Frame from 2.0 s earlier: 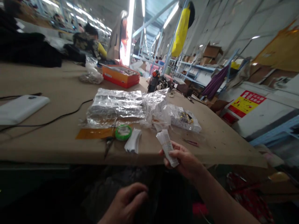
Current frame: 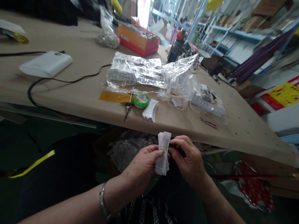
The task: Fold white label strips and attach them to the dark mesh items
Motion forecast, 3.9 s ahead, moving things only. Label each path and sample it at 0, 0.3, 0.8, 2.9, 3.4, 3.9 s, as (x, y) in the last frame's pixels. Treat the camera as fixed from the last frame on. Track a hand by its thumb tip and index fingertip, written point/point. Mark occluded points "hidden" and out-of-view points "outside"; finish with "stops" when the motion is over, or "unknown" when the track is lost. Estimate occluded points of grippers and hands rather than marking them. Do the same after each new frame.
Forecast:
stack of white label strips: (163, 153) (162, 154) (162, 156) hidden hidden (155, 148)
right hand: (172, 149)/(170, 145) (166, 148)/(166, 151) (166, 148)/(166, 154) (174, 93)/(177, 92) (177, 93)/(180, 92) (154, 145)/(152, 138)

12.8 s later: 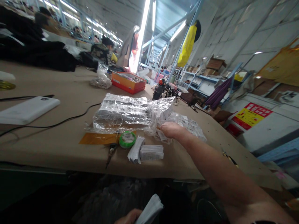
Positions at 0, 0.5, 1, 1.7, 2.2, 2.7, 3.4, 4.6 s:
stack of white label strips: hidden hidden (144, 222) (178, 150) (172, 153) (177, 157) stops
right hand: (165, 133)/(162, 133) (168, 131)/(166, 131) (143, 218)/(139, 199) (182, 153)/(179, 150) (174, 159)/(173, 148) (143, 149)/(140, 141) (141, 169)/(141, 159) (151, 171)/(149, 159)

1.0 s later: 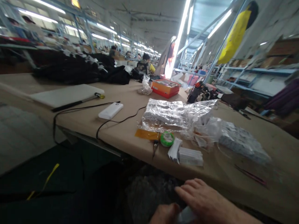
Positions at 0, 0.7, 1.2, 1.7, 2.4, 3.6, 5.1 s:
stack of white label strips: (186, 215) (222, 159) (212, 161) (220, 167) stops
single white label strip: hidden hidden hidden hidden hidden (169, 191) (174, 199)
right hand: (184, 211)/(180, 193) (227, 164)/(222, 159) (215, 168)/(213, 156) (183, 148)/(179, 140) (180, 167)/(179, 158) (189, 171)/(187, 159) (180, 206)/(175, 208)

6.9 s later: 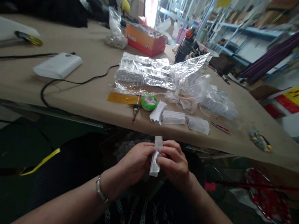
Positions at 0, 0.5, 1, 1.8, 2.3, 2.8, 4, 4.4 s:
single white label strip: (156, 156) (150, 156) (149, 158) (148, 166) (148, 170) (143, 164) (130, 133) (131, 129)
left hand: (162, 150)/(165, 151) (157, 149)/(159, 149) (156, 147)/(158, 148) (158, 157)/(157, 164) (160, 162)/(157, 168) (154, 155)/(153, 162) (131, 136)/(134, 137) (129, 129)/(132, 132)
right hand: (165, 159)/(160, 161) (155, 162)/(149, 165) (156, 165)/(154, 158) (154, 155)/(152, 148) (158, 163)/(151, 157) (152, 153)/(149, 141) (134, 133)/(135, 136) (134, 129)/(134, 132)

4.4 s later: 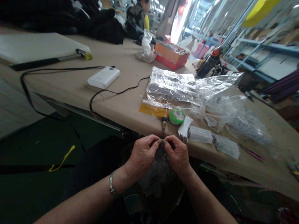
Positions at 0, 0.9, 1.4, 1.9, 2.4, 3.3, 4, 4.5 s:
red tweezers: (251, 153) (251, 153) (250, 146) (219, 144) (182, 143) (171, 142) (169, 142) (167, 144)
right hand: (165, 142)/(164, 145) (165, 141)/(164, 142) (251, 152)/(245, 147) unknown

